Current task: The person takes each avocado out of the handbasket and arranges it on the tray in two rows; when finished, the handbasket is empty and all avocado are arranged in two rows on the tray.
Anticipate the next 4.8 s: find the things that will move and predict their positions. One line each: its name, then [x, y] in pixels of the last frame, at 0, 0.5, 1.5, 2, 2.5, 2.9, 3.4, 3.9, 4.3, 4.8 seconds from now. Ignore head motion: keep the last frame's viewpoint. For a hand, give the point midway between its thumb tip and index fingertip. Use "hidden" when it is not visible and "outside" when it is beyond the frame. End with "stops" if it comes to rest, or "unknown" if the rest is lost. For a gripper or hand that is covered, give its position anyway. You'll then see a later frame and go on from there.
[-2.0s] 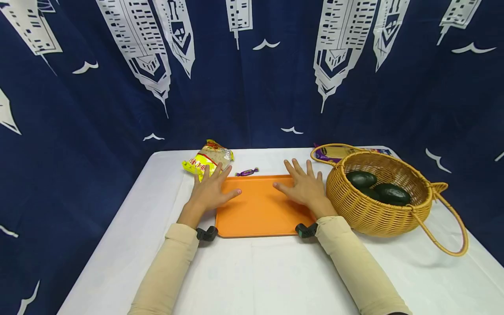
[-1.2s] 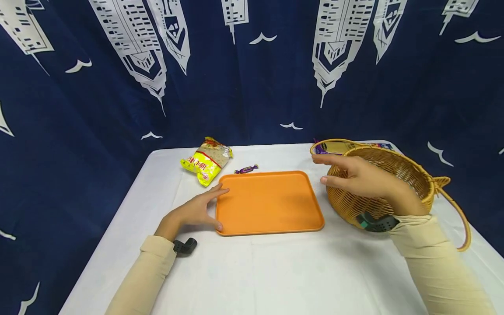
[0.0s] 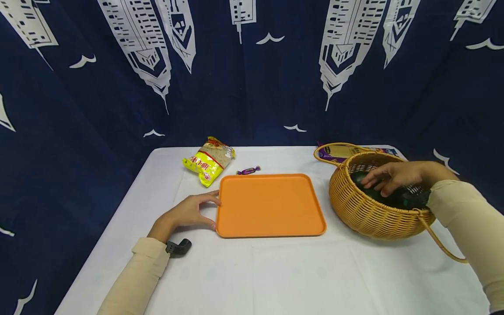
dark green avocado: [373, 194] [373, 194] [375, 192] [376, 192] [375, 191] [375, 183] [372, 160] [316, 147] [269, 159] [245, 180]
right hand: [377, 190] [377, 192] [378, 200] [379, 198] [380, 194] [384, 182] [380, 159] [324, 148] [278, 160] [253, 181]

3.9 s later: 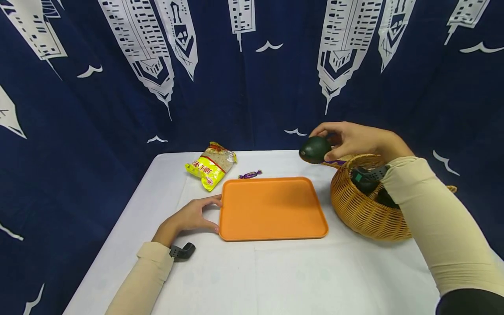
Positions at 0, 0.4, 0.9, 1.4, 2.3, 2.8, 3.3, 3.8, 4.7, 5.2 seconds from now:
dark green avocado: [315, 150] [270, 162] [246, 183] [240, 188] [237, 188] stops
right hand: [323, 150] [278, 162] [255, 184] [247, 187] [245, 184] [257, 174] [310, 154] [368, 157] [365, 173] [360, 180]

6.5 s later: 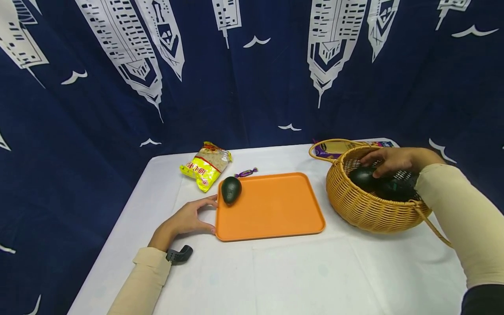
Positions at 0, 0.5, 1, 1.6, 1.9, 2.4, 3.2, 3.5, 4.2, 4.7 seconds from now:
dark green avocado: [364, 178] [363, 178] [362, 178] [363, 178] [365, 175] [373, 159] [290, 163] [267, 182] [260, 187] [258, 184]
right hand: [372, 170] [371, 174] [367, 175] [367, 175] [371, 171] [381, 155] [300, 161] [275, 180] [264, 181] [262, 176]

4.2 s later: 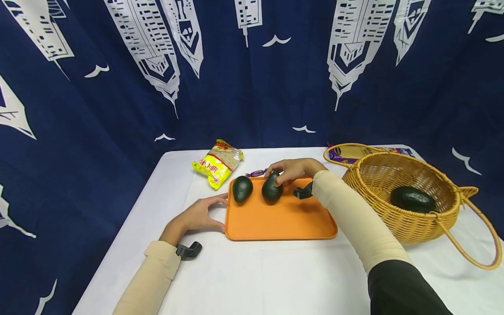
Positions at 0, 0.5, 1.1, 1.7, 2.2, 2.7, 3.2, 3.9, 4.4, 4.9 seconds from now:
right hand: [276, 182] [274, 177] [276, 176] [277, 178] [285, 160] [340, 145] [388, 166] [366, 180] [366, 186] [366, 189]

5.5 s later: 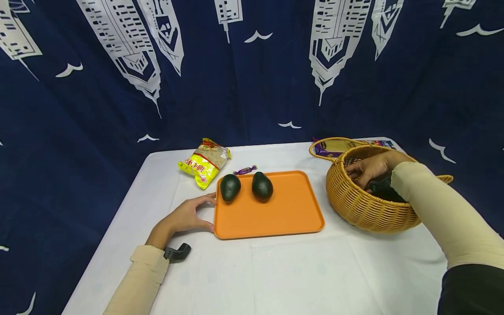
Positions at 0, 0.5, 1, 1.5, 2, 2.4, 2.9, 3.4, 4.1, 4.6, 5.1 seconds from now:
dark green avocado: hidden hidden [359, 180] [368, 166] [346, 153] [310, 157] [293, 176] stops
right hand: [353, 187] [356, 188] [362, 180] [380, 161] [358, 147] [321, 154] [299, 172] [294, 176] [291, 171] [309, 158] [369, 157]

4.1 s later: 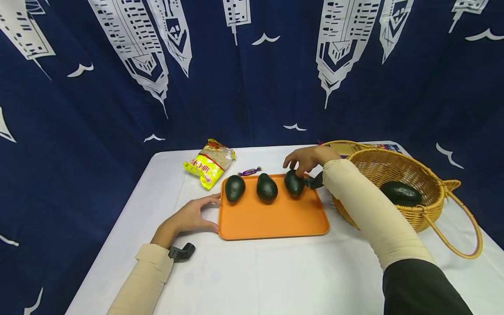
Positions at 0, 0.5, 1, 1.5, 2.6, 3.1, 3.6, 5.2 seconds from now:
right hand: [296, 173] [315, 160] [375, 160] [372, 182] [366, 203] unknown

